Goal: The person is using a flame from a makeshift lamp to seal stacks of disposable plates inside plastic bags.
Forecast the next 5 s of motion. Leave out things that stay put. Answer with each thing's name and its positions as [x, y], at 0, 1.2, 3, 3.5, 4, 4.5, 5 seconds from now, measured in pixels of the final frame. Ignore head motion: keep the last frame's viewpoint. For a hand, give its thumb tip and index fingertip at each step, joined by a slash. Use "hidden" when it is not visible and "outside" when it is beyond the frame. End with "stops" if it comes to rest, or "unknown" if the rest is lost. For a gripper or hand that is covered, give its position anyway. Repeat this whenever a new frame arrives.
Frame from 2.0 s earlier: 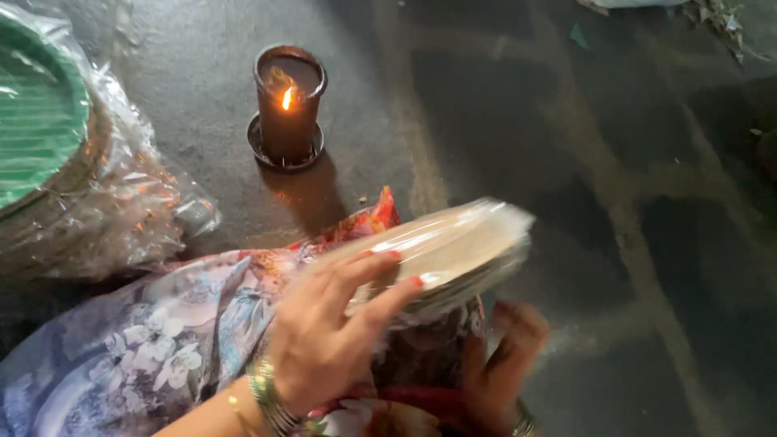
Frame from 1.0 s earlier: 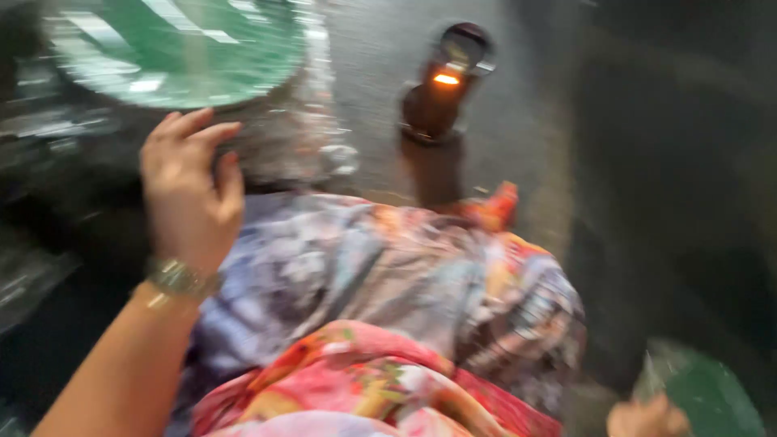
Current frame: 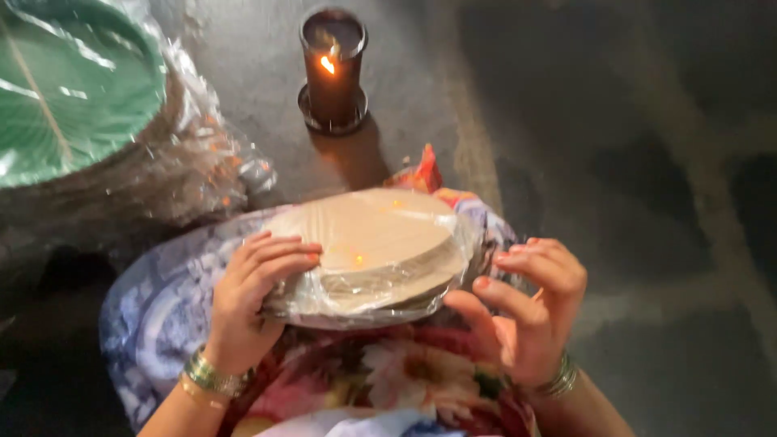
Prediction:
bagged stack of green plates: [370, 257] [381, 254] [556, 213] hidden hidden hidden [598, 293]
bagged stack of green plates: [61, 91] [61, 91] [61, 91] [61, 91] [207, 241] [322, 155] [322, 192]
left hand: [293, 296]/[309, 260] [291, 269]/[295, 232] [367, 323]/[343, 221] [74, 196]/[44, 171] [161, 367]/[139, 374] [163, 217]/[93, 134] [250, 210]/[234, 165]
right hand: [447, 296]/[487, 285] [441, 288]/[455, 286] [554, 330]/[547, 301] unknown

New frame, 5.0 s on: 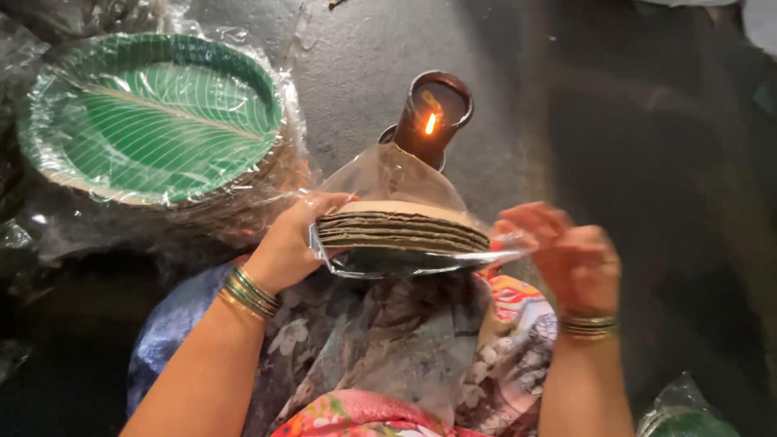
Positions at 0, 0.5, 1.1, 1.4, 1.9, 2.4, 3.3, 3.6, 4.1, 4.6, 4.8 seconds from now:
bagged stack of green plates: [403, 233] [414, 243] [418, 250] [419, 249] [422, 247] stops
left hand: [352, 243]/[350, 198] [358, 252]/[360, 203] [355, 252]/[362, 202] [355, 251]/[361, 202] [357, 251]/[361, 201] [357, 252]/[361, 202] [357, 254]/[364, 203] stops
right hand: [570, 251]/[547, 224] [469, 267]/[472, 255] [444, 278]/[448, 270] [443, 276]/[445, 271] [442, 275]/[442, 253] [440, 275]/[436, 255] [438, 273]/[438, 240] [435, 276]/[432, 247] stops

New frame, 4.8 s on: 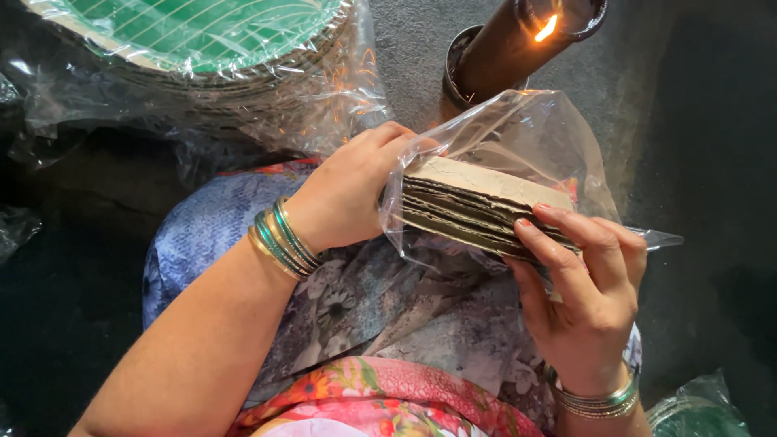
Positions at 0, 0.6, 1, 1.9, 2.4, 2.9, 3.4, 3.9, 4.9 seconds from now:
right hand: [512, 254]/[523, 220] [610, 312]/[677, 254] [564, 262]/[590, 249] [514, 257]/[520, 249] [509, 254]/[514, 247] [509, 260]/[509, 254] [502, 266]/[495, 253] [501, 259]/[499, 248] [501, 256]/[497, 248]

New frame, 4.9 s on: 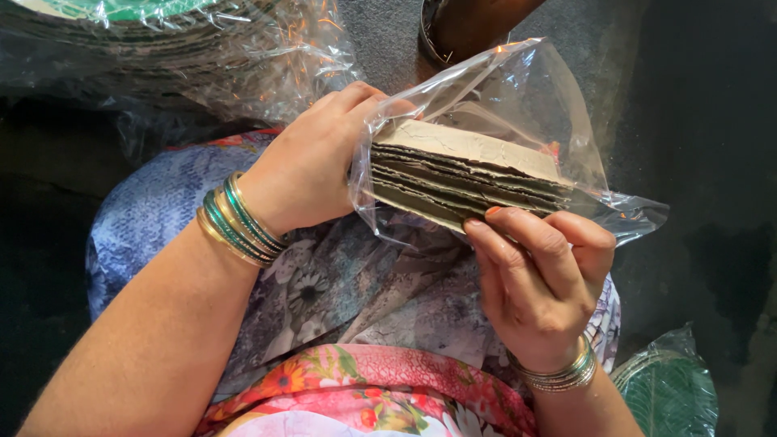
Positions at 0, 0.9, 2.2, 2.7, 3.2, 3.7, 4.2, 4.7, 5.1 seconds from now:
right hand: [479, 231]/[475, 223] [478, 231]/[474, 222] [478, 227]/[475, 223] [480, 229]/[476, 223] [478, 227]/[477, 224] [484, 229]/[489, 193] [487, 227]/[487, 199] stops

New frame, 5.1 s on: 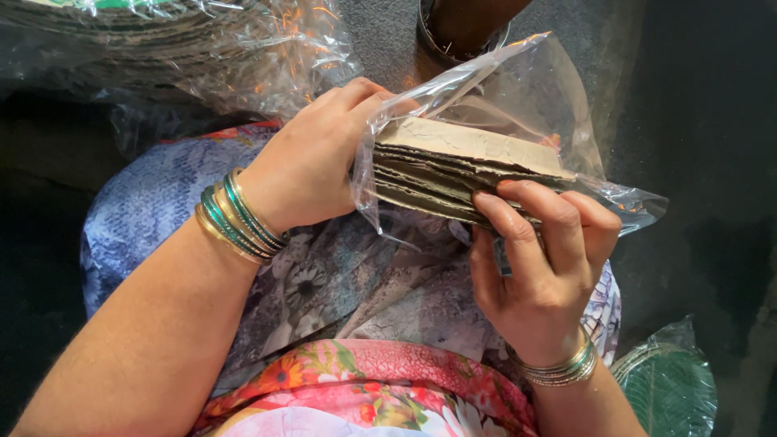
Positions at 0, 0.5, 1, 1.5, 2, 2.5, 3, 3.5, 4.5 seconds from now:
left hand: [385, 173]/[415, 101] [388, 177]/[416, 102] [382, 172]/[417, 107] [388, 177]/[420, 110] [386, 178]/[420, 110] [388, 194]/[420, 101] [424, 185]/[437, 153] [433, 168]/[427, 153] [424, 178]/[440, 162]
right hand: [484, 222]/[484, 195] [484, 223]/[483, 197] [482, 227]/[508, 171] [477, 221]/[496, 184] [474, 224]/[482, 196] [479, 228]/[471, 190] [476, 232]/[464, 200] [477, 231]/[466, 200] [482, 221]/[477, 196]

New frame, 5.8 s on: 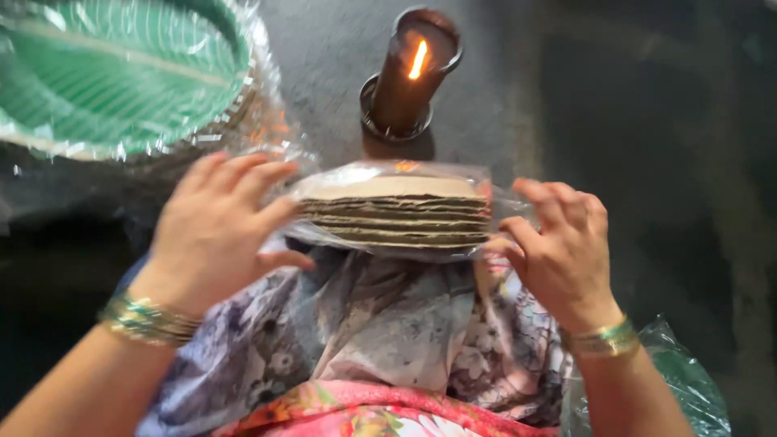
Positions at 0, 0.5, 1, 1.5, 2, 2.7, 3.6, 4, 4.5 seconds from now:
bagged stack of green plates: [391, 212] [397, 225] [440, 222] [436, 260] [411, 234] [383, 171] [368, 224] [349, 228] [372, 217]
left hand: [304, 247]/[295, 208] [256, 221]/[244, 205] [320, 283]/[330, 250] [511, 212]/[518, 194] [449, 163]/[432, 180] [344, 247]/[322, 154] [386, 325]/[384, 321] [388, 259]/[377, 253] [351, 215]/[346, 186]
right hand: [490, 251]/[506, 216] [479, 282]/[506, 180] [593, 196]/[570, 203] [577, 193]/[515, 160] [471, 195]/[471, 189] [437, 106]/[443, 103] [438, 295]/[441, 218] [395, 262]/[395, 248] [428, 197]/[430, 195]

